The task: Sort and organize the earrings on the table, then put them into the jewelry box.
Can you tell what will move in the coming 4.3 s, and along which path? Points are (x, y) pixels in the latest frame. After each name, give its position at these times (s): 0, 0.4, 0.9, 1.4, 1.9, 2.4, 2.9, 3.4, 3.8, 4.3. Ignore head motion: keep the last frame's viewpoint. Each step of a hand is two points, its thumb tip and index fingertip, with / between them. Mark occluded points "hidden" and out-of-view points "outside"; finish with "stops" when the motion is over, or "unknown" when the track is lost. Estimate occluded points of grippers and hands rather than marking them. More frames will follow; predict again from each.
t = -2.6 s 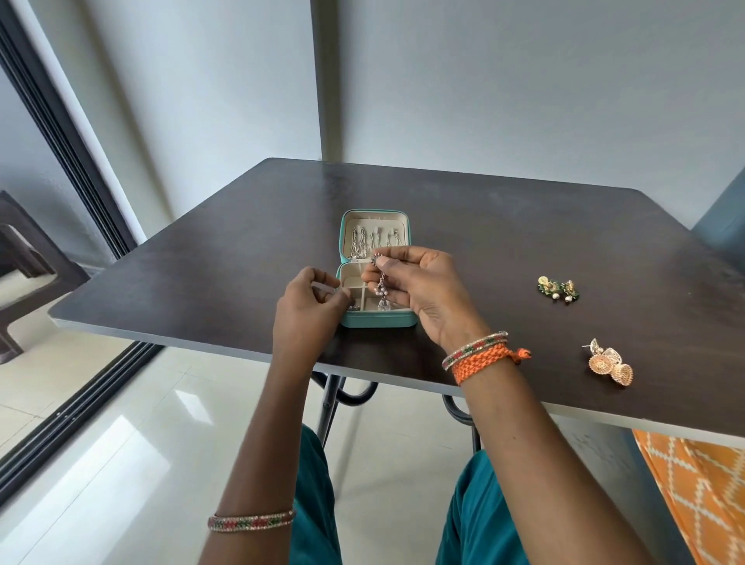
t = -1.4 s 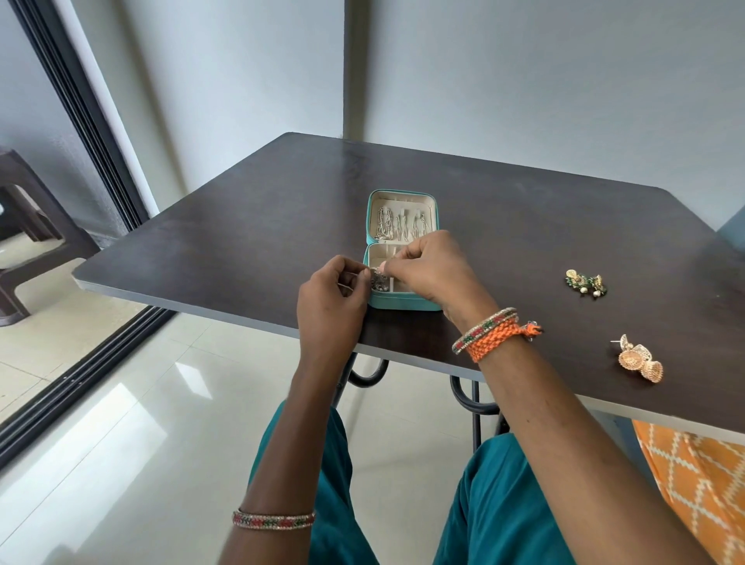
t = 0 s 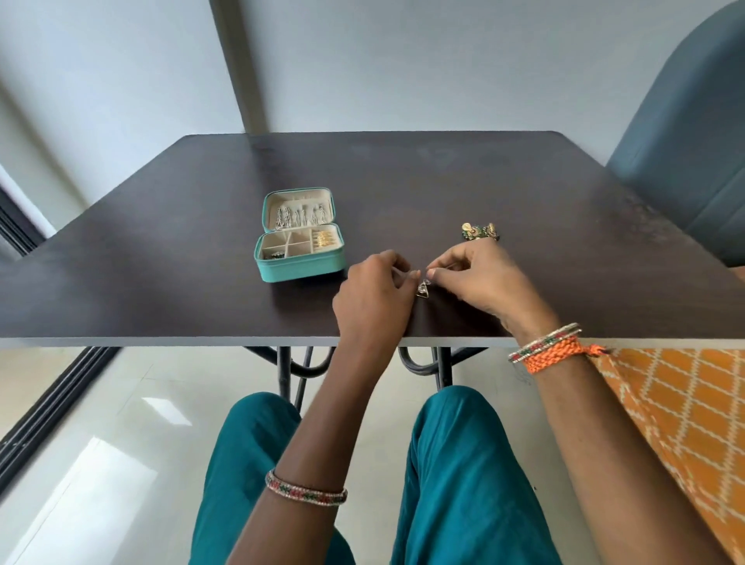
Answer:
gold triangular crystal earring: hidden hidden (405, 275) (383, 266) (371, 271) (349, 271) (271, 220) (284, 246) hidden hidden
gold triangular crystal earring: (423, 289) (422, 288) (421, 274) (408, 267) (392, 270) (364, 283) (286, 219) (292, 241) (279, 239) hidden
left hand: (413, 264)/(408, 267) (413, 268)/(408, 274) (402, 261)/(401, 258) (380, 276)/(391, 245) (347, 279)/(377, 249) (351, 280)/(354, 261) (266, 226)/(270, 217) (281, 248)/(285, 237) (265, 236)/(276, 231) (262, 241)/(277, 234)
right hand: (426, 270)/(425, 273) (420, 273)/(419, 273) (416, 257)/(405, 253) (420, 266)/(385, 242) (415, 266)/(368, 247) (371, 279)/(346, 256) (287, 221)/(281, 212) (292, 240)/(285, 231) (285, 230)/(277, 225) (285, 247)/(274, 243)

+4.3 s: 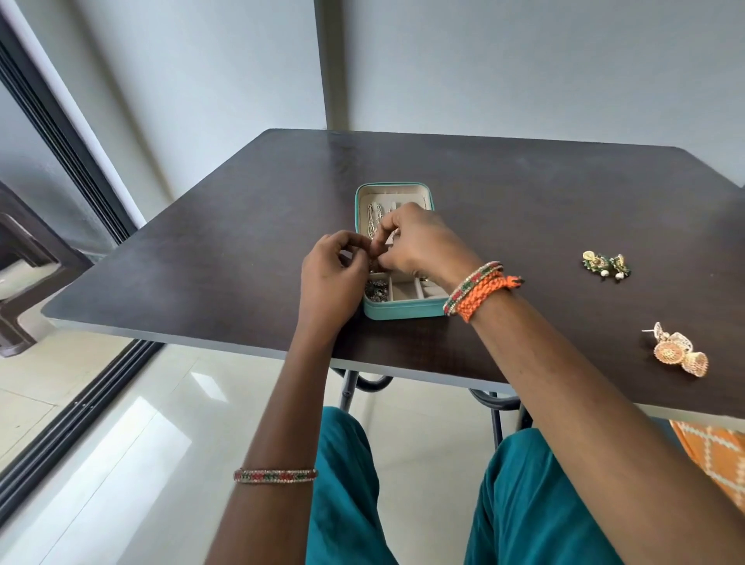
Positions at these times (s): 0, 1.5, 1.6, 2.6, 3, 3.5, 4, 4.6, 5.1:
green and gold beaded earring: (595, 263) (601, 262) (603, 261) (562, 331) (506, 356) (496, 349) (495, 349) (491, 345) (442, 314)
green and gold beaded earring: (619, 267) (620, 268) (619, 268) (589, 326) (537, 354) (530, 350) (534, 351) (540, 350) (474, 312)
left hand: (359, 251)/(375, 245) (599, 249)/(576, 253) (597, 248)/(580, 250) (547, 310)/(557, 290) (493, 337)/(506, 319) (484, 330)/(493, 311) (465, 307)/(495, 315) (467, 332)/(489, 309) (441, 314)/(437, 284)
right hand: (383, 260)/(372, 254) (614, 256)/(625, 267) (613, 256)/(625, 266) (577, 313)/(572, 289) (541, 360)/(518, 322) (544, 369)/(515, 318) (543, 374)/(520, 316) (546, 359)/(527, 313) (471, 300)/(463, 278)

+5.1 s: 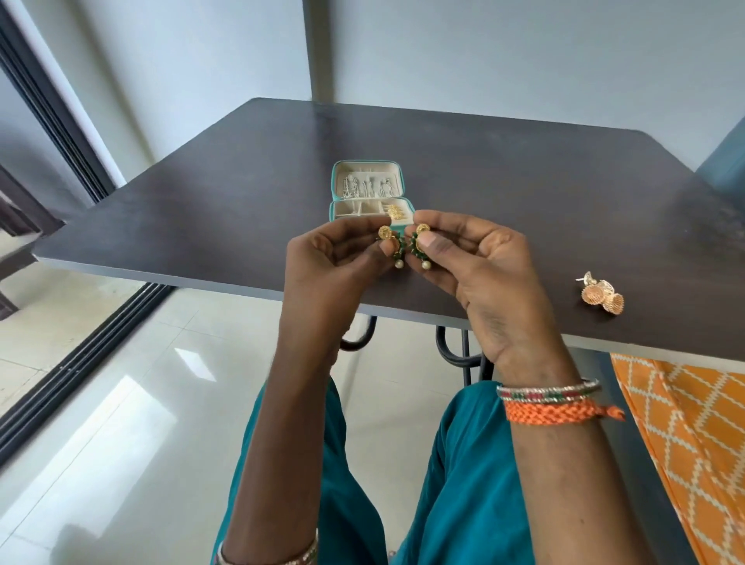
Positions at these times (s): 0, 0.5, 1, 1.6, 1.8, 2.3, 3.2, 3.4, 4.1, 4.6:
green and gold beaded earring: (392, 245) (367, 198) (367, 207) (368, 217) (368, 217) hidden hidden hidden hidden hidden
green and gold beaded earring: (420, 245) (381, 200) (394, 201) (382, 200) (369, 208) (372, 217) hidden hidden hidden hidden
gold bell-shaped jhumka earring: (611, 299) (611, 299) (611, 299) (611, 299) (611, 299) (611, 299) (611, 299) (611, 299) (613, 299) (616, 282)
left hand: (393, 247)/(391, 222) (371, 199)/(375, 187) (370, 204)/(371, 200) (337, 199)/(349, 195) (326, 200)/(344, 192) (327, 206)/(349, 196) (409, 196)/(426, 190) (527, 222)/(543, 222) (590, 262)/(574, 284) (584, 250)/(584, 272)
right hand: (420, 237)/(414, 219) (383, 196)/(383, 184) (398, 196)/(402, 190) (385, 193)/(389, 187) (365, 202)/(369, 194) (370, 211)/(368, 205) (467, 180)/(472, 187) (558, 212)/(564, 218) (599, 273)/(613, 292) (613, 255)/(614, 264)

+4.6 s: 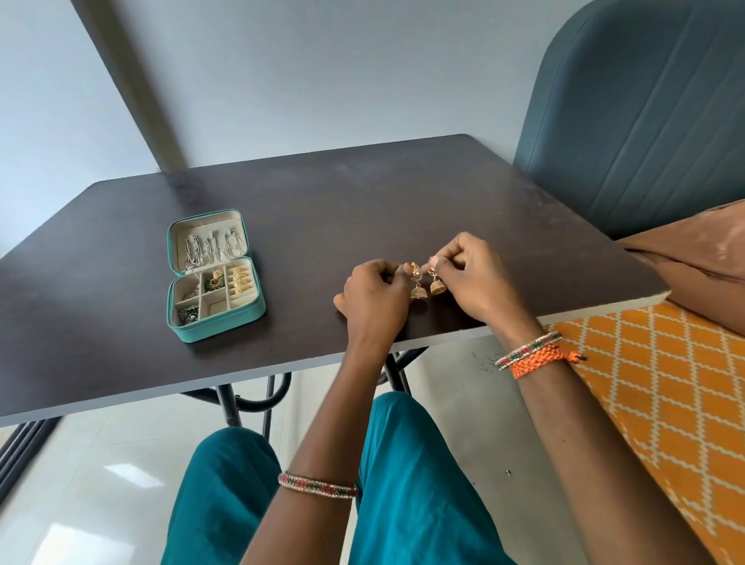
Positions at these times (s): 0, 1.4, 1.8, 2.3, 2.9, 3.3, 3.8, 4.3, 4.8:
gold bell-shaped jhumka earring: (418, 283) (266, 316) (257, 323) (247, 326) (228, 332) (205, 290) (217, 297) (215, 303) (212, 308)
gold bell-shaped jhumka earring: (436, 280) (311, 300) (293, 308) (283, 307) (271, 313) (238, 264) (244, 268) (246, 267) (230, 289)
left hand: (406, 259)/(411, 278) (255, 285)/(266, 296) (241, 291)/(260, 305) (240, 306)/(246, 305) (227, 314)/(226, 313) (209, 280)/(203, 283) (207, 288)/(204, 287) (206, 289)/(199, 298) (174, 297)/(172, 295)
right hand: (432, 256)/(436, 262) (305, 303)/(283, 273) (287, 309)/(269, 280) (280, 297)/(259, 281) (250, 303)/(240, 290) (228, 259)/(220, 245) (234, 262)/(226, 248) (232, 262)/(227, 249) (214, 290)/(202, 279)

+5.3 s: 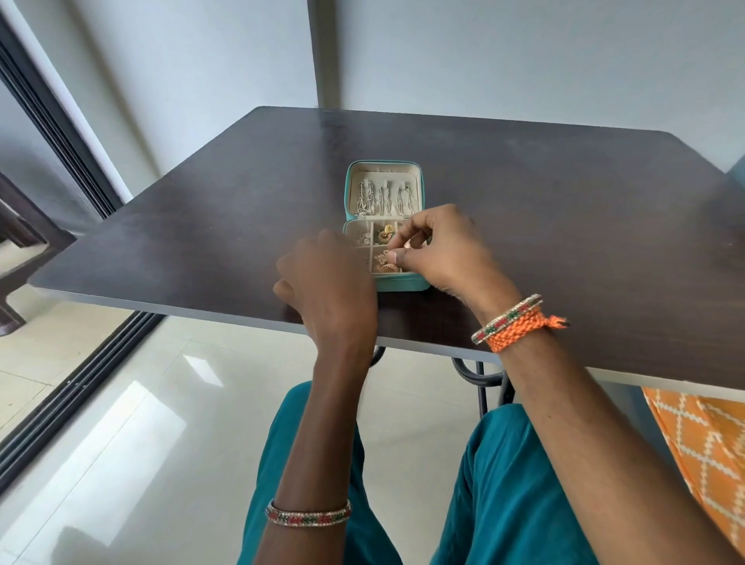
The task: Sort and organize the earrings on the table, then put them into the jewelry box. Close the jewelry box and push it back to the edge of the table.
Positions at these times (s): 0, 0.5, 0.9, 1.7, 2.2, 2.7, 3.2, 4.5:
turquoise jewelry box: (385, 228) (385, 228) (419, 231) (454, 248) (453, 252) (454, 251) (456, 252) (459, 259)
gold bell-shaped jhumka earring: (390, 257) (438, 267) (438, 267) (438, 267) hidden hidden hidden hidden
left hand: (344, 248)/(339, 235) (329, 216)/(331, 219) (377, 209)/(371, 217) (397, 229)/(426, 216) (401, 225)/(433, 221) (409, 219)/(424, 217) (410, 220)/(415, 211) (392, 231)/(388, 242)
right hand: (386, 253)/(390, 249) (427, 198)/(420, 206) (441, 201)/(438, 204) (495, 234)/(508, 205) (499, 249)/(482, 246) (460, 266)/(468, 224) (457, 270)/(465, 216) (461, 274)/(477, 223)

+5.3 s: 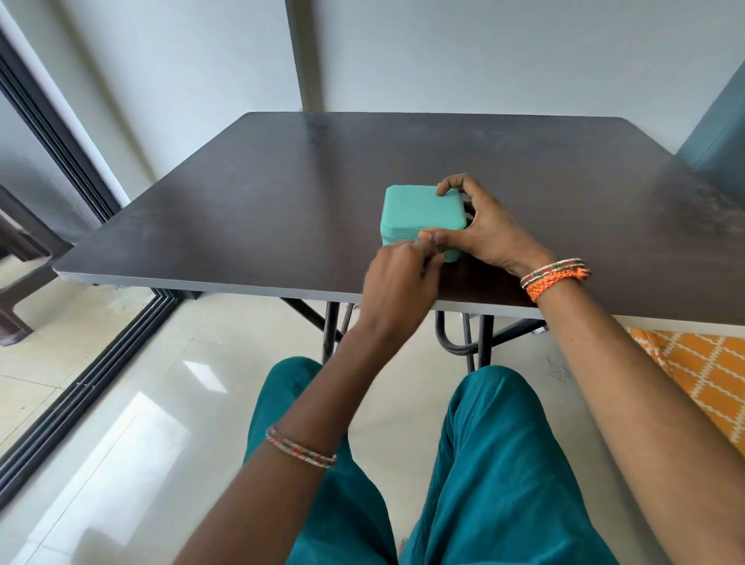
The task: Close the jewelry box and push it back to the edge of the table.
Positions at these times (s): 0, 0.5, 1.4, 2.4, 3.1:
turquoise jewelry box: (421, 220) (425, 220) (430, 221) (422, 217) (320, 113)
left hand: (436, 251)/(437, 259) (452, 258)/(455, 257) (415, 238)/(412, 218) (378, 212)/(402, 234) (297, 117)/(304, 128)
right hand: (420, 235)/(436, 197) (444, 238)/(458, 265) (467, 201)/(468, 199) (454, 215)/(432, 217) (347, 130)/(339, 118)

